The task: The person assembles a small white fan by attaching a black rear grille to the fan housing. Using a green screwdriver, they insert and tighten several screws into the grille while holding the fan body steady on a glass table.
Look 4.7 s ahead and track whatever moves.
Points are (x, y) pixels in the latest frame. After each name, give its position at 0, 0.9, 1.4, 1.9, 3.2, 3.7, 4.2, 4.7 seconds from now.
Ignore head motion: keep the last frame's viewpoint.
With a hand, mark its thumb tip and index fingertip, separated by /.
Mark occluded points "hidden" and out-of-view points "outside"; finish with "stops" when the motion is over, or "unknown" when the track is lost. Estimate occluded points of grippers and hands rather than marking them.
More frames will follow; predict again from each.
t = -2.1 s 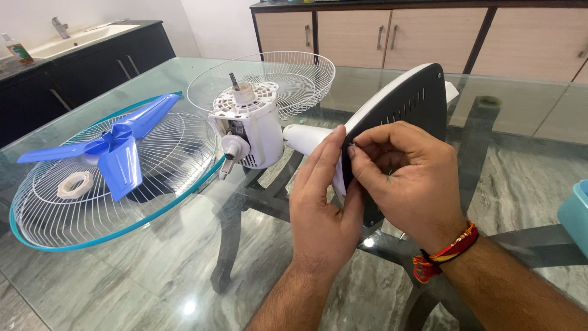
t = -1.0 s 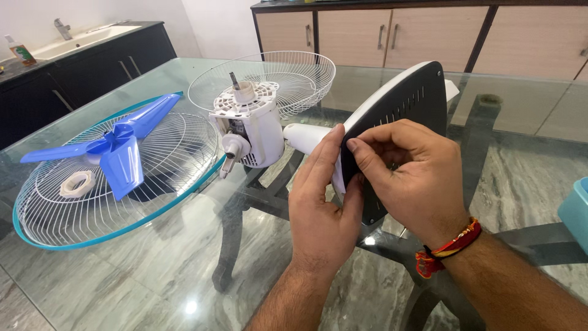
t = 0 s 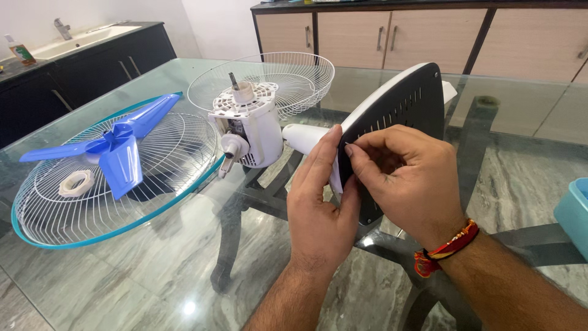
white fan base with black vented plate: (393, 130) (374, 141) stops
small metal screw: (359, 138) (370, 129) (457, 100) hidden hidden hidden hidden hidden
light blue plastic tub: (577, 215) (577, 215) (577, 215) (577, 215) (560, 195) (542, 202) stops
left hand: (353, 177)/(337, 125) (324, 170)/(305, 122) (506, 330)/(496, 318) outside (549, 232)/(501, 161) outside outside (566, 300)/(555, 301)
right hand: (353, 152)/(358, 150) (378, 135)/(366, 134) (461, 102)/(449, 107) outside (565, 143)/(563, 139) outside (543, 132)/(525, 125) (483, 174)/(450, 150)

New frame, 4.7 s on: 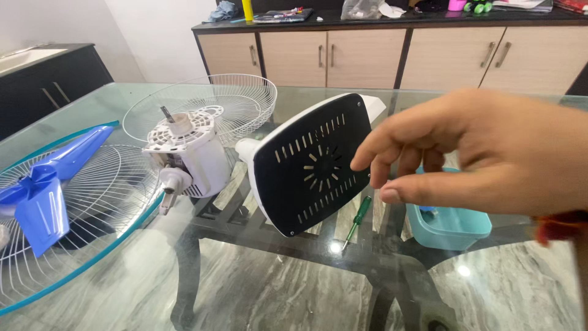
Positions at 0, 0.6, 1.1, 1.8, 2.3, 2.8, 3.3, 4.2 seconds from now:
white fan base with black vented plate: (313, 164) (313, 164) (313, 164) (307, 159) (317, 153) (294, 164) (313, 152) (319, 150)
green screwdriver: (358, 221) (358, 221) (358, 221) (352, 216) (319, 186) (318, 204) (308, 219) (306, 212)
left hand: (481, 288)/(474, 290) (428, 243)/(429, 242) (334, 183)/(336, 174) (276, 184)/(264, 168) (286, 198)/(267, 171) (243, 189)/(239, 177) (255, 185)/(256, 178) (260, 185)/(258, 171)
right hand: (388, 196)/(365, 174) (405, 226)/(366, 188) (351, 170)/(347, 163) (359, 224)/(350, 220) (322, 191)/(308, 183) (314, 210)/(311, 196) (299, 232)/(296, 216) (295, 222)/(295, 207)

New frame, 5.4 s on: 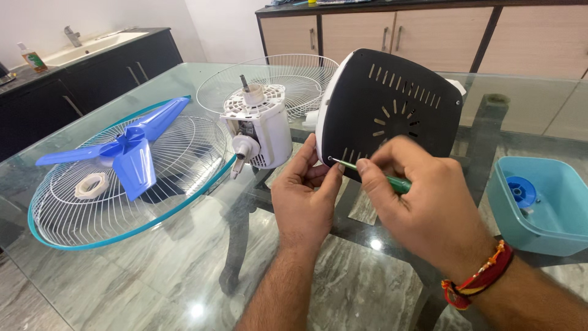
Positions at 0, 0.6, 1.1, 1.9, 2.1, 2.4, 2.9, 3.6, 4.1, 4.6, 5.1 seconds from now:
left hand: (339, 165)/(317, 132) (339, 164)/(320, 133) (331, 163)/(316, 134) (315, 154)/(314, 134) (311, 155)/(296, 123) (316, 159)/(306, 125) (324, 160)/(304, 120) (319, 162)/(304, 124) (318, 162)/(322, 137) (328, 165)/(329, 144) (330, 164)/(330, 154)
right hand: (363, 167)/(367, 176) (353, 173)/(363, 180) (361, 173)/(362, 172) (361, 181)/(352, 171) (362, 182)/(353, 168) (361, 182)/(353, 166) (368, 161)/(374, 178) (360, 175)/(358, 164) (357, 165)/(354, 157) (364, 162)/(375, 170) (362, 169)/(371, 165)

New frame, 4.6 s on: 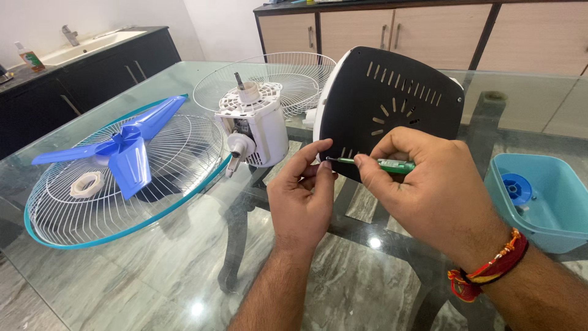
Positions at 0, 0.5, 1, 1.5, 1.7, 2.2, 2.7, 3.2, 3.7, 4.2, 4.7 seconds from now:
green screwdriver: (377, 165) (377, 167) (372, 165) (372, 161) (373, 161) (373, 151) (358, 151) (358, 148) (353, 151) (364, 241) (364, 241)
left hand: (327, 165)/(328, 144) (329, 164)/(329, 153) (328, 161)/(324, 146) (331, 166)/(317, 132) (330, 163)/(318, 135) (328, 162)/(325, 149) (326, 162)/(322, 154) (324, 163)/(320, 156) (324, 163)/(317, 153) (328, 162)/(327, 153) (332, 160)/(328, 148)
right hand: (362, 162)/(374, 170) (360, 169)/(369, 165) (367, 157)/(373, 166) (361, 168)/(363, 158) (364, 161)/(368, 154) (368, 158)/(381, 144) (354, 161)/(359, 131) (359, 163)/(374, 142) (369, 157)/(391, 91) (358, 169)/(357, 161) (353, 256)/(372, 229)

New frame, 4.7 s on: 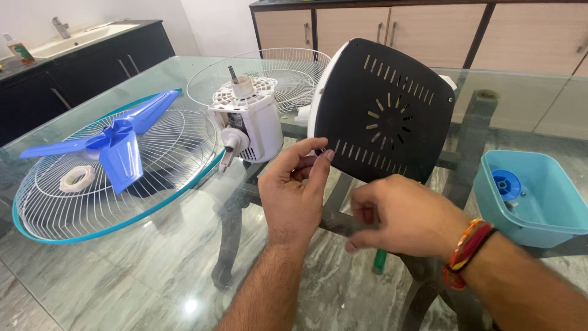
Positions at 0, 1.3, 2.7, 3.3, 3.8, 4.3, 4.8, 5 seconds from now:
white fan base with black vented plate: (382, 114) (394, 110) stops
small metal screw: (324, 150) (345, 154) (351, 159) stops
left hand: (329, 156)/(325, 143) (350, 162)/(340, 133) (346, 163)/(341, 133) stops
right hand: (349, 253)/(368, 225) (360, 207)/(355, 199) (358, 165)/(358, 159) (357, 169)/(358, 160) stops

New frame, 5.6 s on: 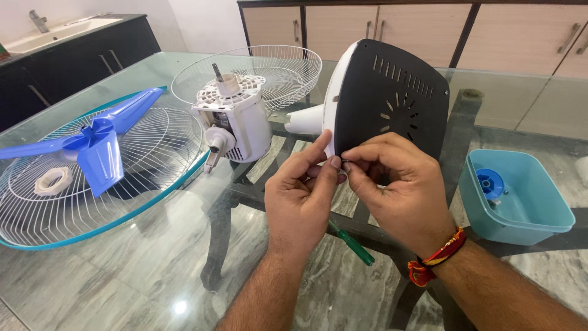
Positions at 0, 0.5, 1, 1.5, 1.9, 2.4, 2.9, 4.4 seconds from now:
white fan base with black vented plate: (388, 110) (389, 110) (387, 112) (379, 117) (376, 117) (377, 119) (374, 116) (330, 125)
small metal screw: (344, 161) (352, 153) (354, 152) (450, 149) (494, 145) (529, 154) hidden hidden
left hand: (336, 163)/(331, 135) (336, 164)/(331, 135) (334, 162)/(314, 131) (320, 156)/(302, 130) (332, 158)/(314, 131) (336, 158)/(317, 133) (337, 162)/(311, 129) (306, 163)/(249, 134)
right hand: (352, 168)/(348, 159) (359, 162)/(354, 152) (363, 156)/(354, 148) (454, 136)/(448, 147) (504, 142)/(505, 147) (537, 157)/(537, 150) (460, 122)/(460, 126) (362, 198)/(357, 209)

